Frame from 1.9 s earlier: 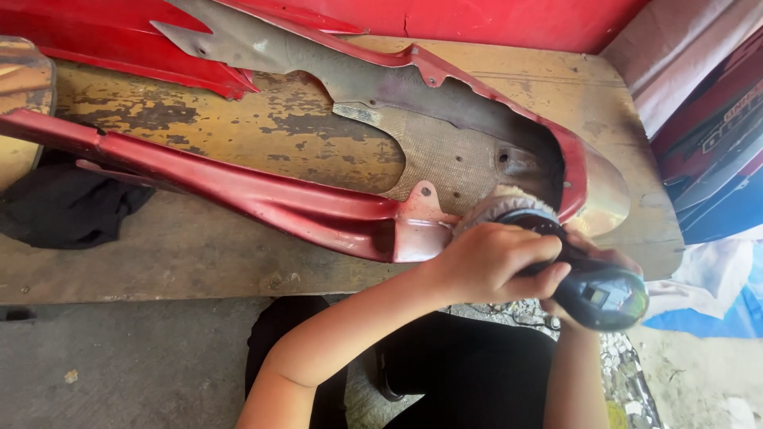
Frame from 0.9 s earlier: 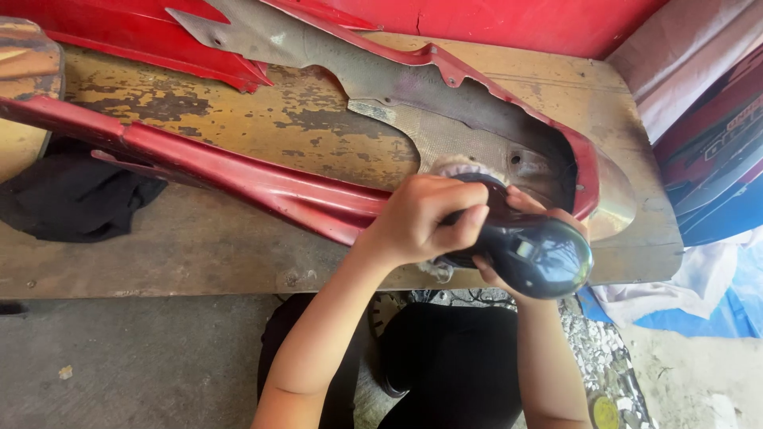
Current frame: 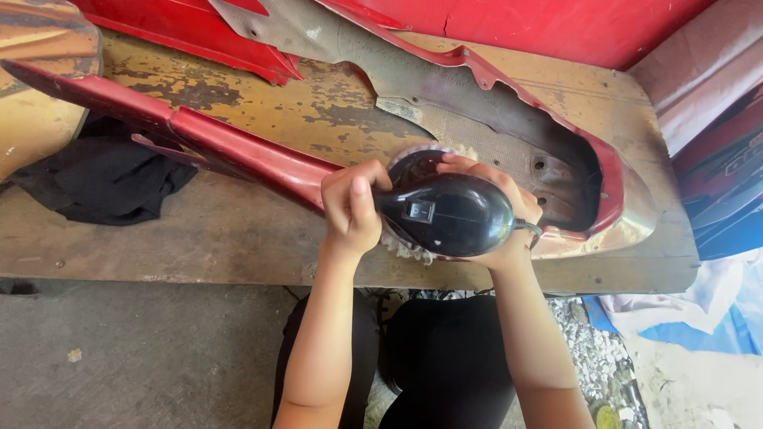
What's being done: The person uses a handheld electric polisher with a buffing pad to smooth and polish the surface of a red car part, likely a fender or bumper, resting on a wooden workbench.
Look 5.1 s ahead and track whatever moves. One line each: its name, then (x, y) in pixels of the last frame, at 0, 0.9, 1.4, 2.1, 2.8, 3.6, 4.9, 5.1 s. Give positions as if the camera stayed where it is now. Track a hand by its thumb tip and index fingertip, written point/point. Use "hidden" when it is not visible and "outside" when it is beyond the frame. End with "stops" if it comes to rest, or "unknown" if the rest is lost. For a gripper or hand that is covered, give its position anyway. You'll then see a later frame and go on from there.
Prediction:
black electric polisher with wool buffing pad: (441, 210) (458, 234) (454, 241) (448, 229) (438, 189) (420, 185) (392, 171) (431, 175)
left hand: (366, 176)/(380, 193) (420, 216)/(405, 227) (429, 229)/(407, 235) (428, 221)/(403, 227) (389, 155)/(383, 168) (374, 164)/(366, 178) (336, 141)/(333, 161) (394, 147)/(381, 164)
right hand: (427, 240)/(461, 174) (495, 236)/(491, 220) (437, 271)/(488, 228) (450, 233)/(477, 219) (415, 218)/(467, 152) (398, 218)/(440, 153) (373, 207)/(414, 131) (416, 212)/(463, 140)

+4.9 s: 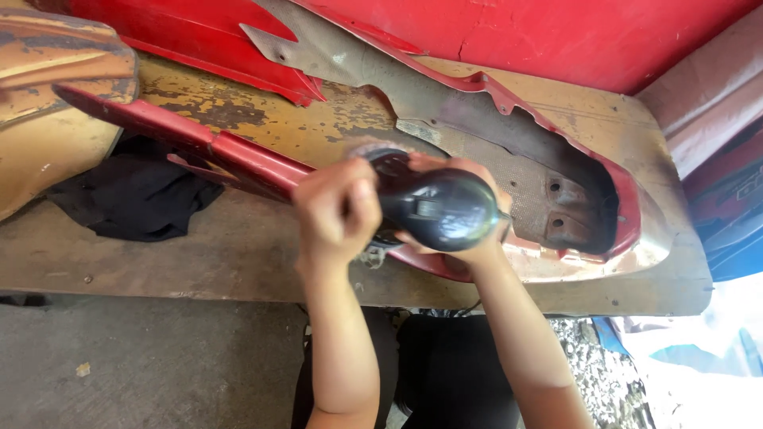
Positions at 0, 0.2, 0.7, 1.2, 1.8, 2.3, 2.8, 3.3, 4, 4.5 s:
black electric polisher with wool buffing pad: (417, 203) (455, 208) (427, 206) (372, 184) (323, 195) (323, 200) (332, 213) (283, 195) (277, 183) (299, 166)
left hand: (368, 175)/(362, 192) (424, 182)/(409, 197) (395, 184)/(383, 200) (293, 184)/(317, 189) (216, 211)/(269, 199) (213, 219)/(268, 208) (210, 248)/(277, 217) (159, 220)/(231, 204) (155, 218)/(212, 192) (210, 136)/(243, 160)
right hand: (394, 236)/(438, 165) (436, 242)/(485, 174) (420, 245)/(467, 174) (370, 189)/(403, 150) (338, 213)/(345, 155) (337, 196)/(348, 166) (355, 207)/(360, 181) (286, 199)/(294, 157) (286, 182)/(296, 140) (296, 202)/(324, 128)

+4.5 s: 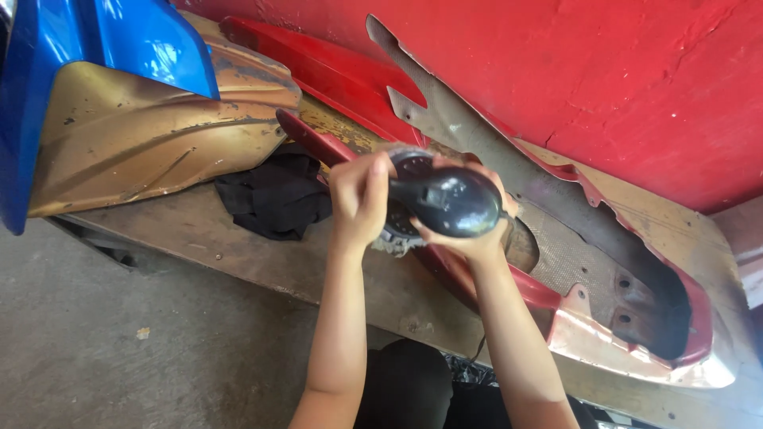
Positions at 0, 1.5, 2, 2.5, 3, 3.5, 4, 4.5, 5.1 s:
black electric polisher with wool buffing pad: (429, 197) (383, 155) (386, 159) (367, 166) (313, 133) (291, 123) (310, 156) (335, 205) (356, 249)
left hand: (381, 159)/(386, 182) (318, 127)/(337, 141) (318, 128)/(333, 144) (282, 143)/(310, 153) (192, 124)/(245, 133) (162, 122)/(219, 124) (196, 188)/(251, 170) (232, 245)/(284, 222) (254, 285)/(301, 267)
right hand: (411, 224)/(454, 172) (364, 183)/(404, 125) (366, 188)/(400, 130) (363, 179)/(387, 132) (309, 162)/(328, 93) (290, 156)/(301, 79) (320, 169)/(323, 134) (352, 199)/(349, 188) (370, 249)/(362, 237)

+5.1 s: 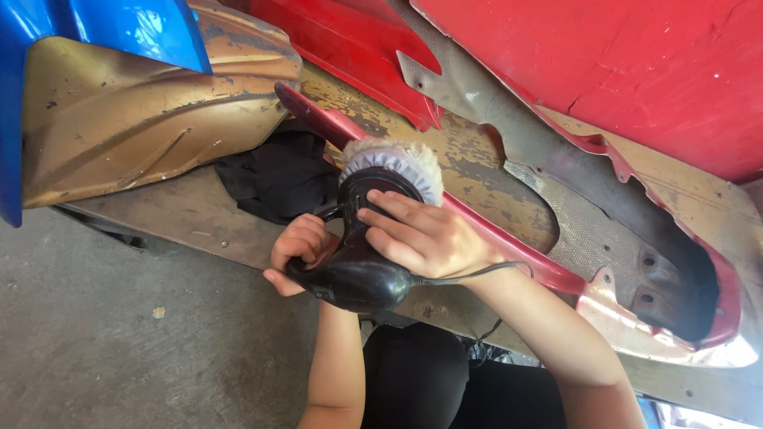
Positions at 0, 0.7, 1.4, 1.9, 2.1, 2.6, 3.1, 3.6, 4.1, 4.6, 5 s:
black electric polisher with wool buffing pad: (370, 238) (397, 259) (405, 285) (425, 314) (406, 302) (434, 332) (448, 349) (464, 345) (521, 274) (549, 279) (555, 295)
left hand: (262, 279)/(311, 257) (287, 280)/(333, 272) (299, 310)/(336, 305) (324, 347)/(347, 342) (269, 331)/(314, 330) (333, 363)/(349, 361) (354, 378)/(365, 376) (352, 353)/(379, 353) (450, 235)/(447, 251) (511, 244)/(488, 256) (518, 263)/(492, 271)
right hand: (385, 240)/(376, 228) (407, 271)/(402, 260) (420, 301)/(414, 289) (450, 339)/(448, 326) (427, 324)/(425, 309) (461, 351)/(460, 341) (474, 373)/(475, 364) (498, 368)/(503, 335) (517, 296)/(553, 252) (538, 295)/(572, 257) (542, 309)/(582, 276)

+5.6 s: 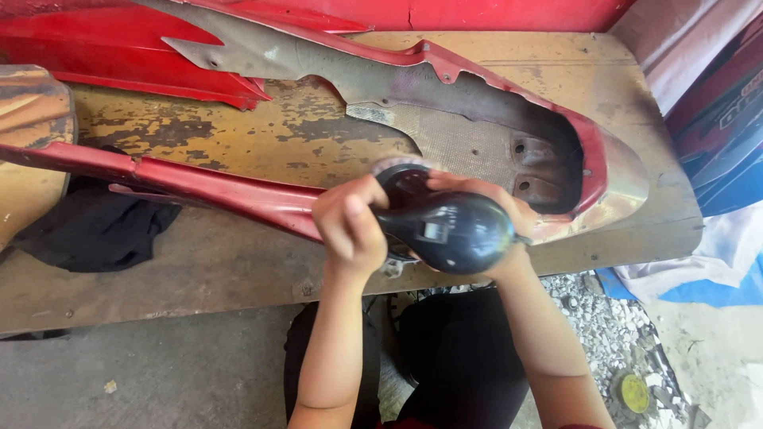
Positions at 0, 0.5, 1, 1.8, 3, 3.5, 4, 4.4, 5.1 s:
black electric polisher with wool buffing pad: (432, 222) (432, 218) (479, 214) (527, 187) (469, 166) (472, 164) (436, 136) (436, 122) (524, 183)
left hand: (349, 196)/(369, 215) (349, 188)/(362, 209) (413, 188)/(413, 208) (510, 140)/(490, 151) (433, 108)/(435, 130) (426, 110)/(427, 131) (401, 91)/(394, 94) (390, 82)/(386, 92) (519, 168)/(490, 140)
right hand: (427, 243)/(457, 189) (426, 244)/(452, 187) (471, 227)/(501, 182) (500, 216)/(545, 157) (457, 187)/(484, 145) (458, 188)/(487, 140) (429, 137)/(441, 112) (426, 141)/(451, 84) (495, 213)/(535, 147)

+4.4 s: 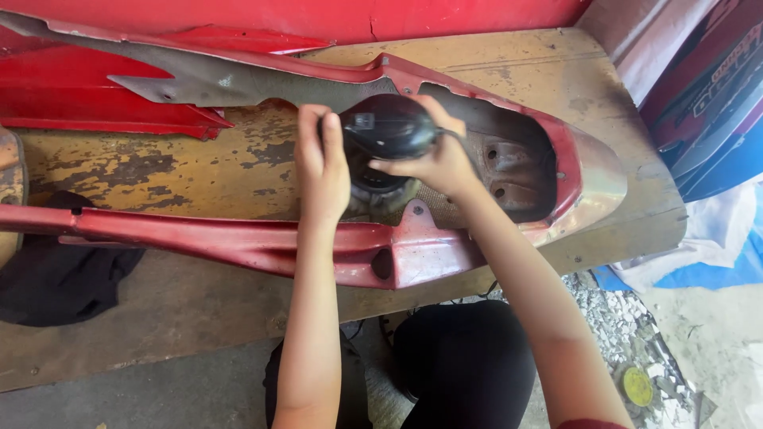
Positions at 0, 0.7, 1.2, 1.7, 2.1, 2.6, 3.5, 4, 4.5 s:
black electric polisher with wool buffing pad: (384, 147) (475, 208) (506, 230) (515, 256) (517, 261) (505, 277) (554, 258) (546, 275) (511, 259)
left hand: (328, 113)/(329, 121) (461, 201)/(432, 170) (502, 236)/(465, 216) (517, 272)/(472, 241) (513, 266)/(467, 234) (494, 305)/(456, 270) (571, 274)/(528, 246) (553, 297)/(511, 262) (511, 277)/(462, 240)
right hand: (376, 167)/(394, 106) (451, 239)/(486, 165) (478, 252)/(526, 182) (486, 280)/(536, 212) (485, 291)/(508, 223) (476, 294)/(507, 235) (531, 282)/(564, 220) (515, 296)/(545, 242) (482, 283)/(514, 222)

